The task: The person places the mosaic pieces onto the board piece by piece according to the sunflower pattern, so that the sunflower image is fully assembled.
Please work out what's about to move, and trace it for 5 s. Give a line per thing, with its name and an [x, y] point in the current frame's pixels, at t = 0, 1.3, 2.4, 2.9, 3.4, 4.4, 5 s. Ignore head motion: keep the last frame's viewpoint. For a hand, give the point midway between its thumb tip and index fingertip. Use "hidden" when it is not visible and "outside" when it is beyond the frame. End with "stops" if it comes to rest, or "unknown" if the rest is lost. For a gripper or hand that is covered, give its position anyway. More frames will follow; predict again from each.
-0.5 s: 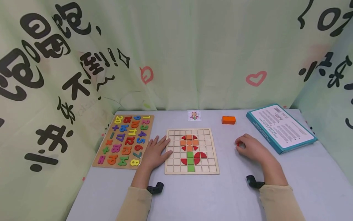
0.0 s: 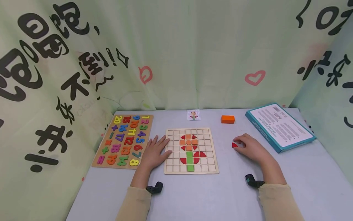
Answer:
red quarter-circle mosaic piece: [234, 145] [186, 150] [182, 154] stops
right hand: [236, 144] [192, 151] [187, 155] [187, 153] [205, 141] [248, 140] [246, 140]

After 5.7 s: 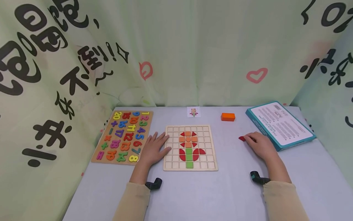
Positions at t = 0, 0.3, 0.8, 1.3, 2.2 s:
red quarter-circle mosaic piece: [242, 138] [242, 137] [242, 137] [227, 137] [180, 149]
right hand: [247, 136] [246, 136] [245, 138] [231, 138] [185, 149]

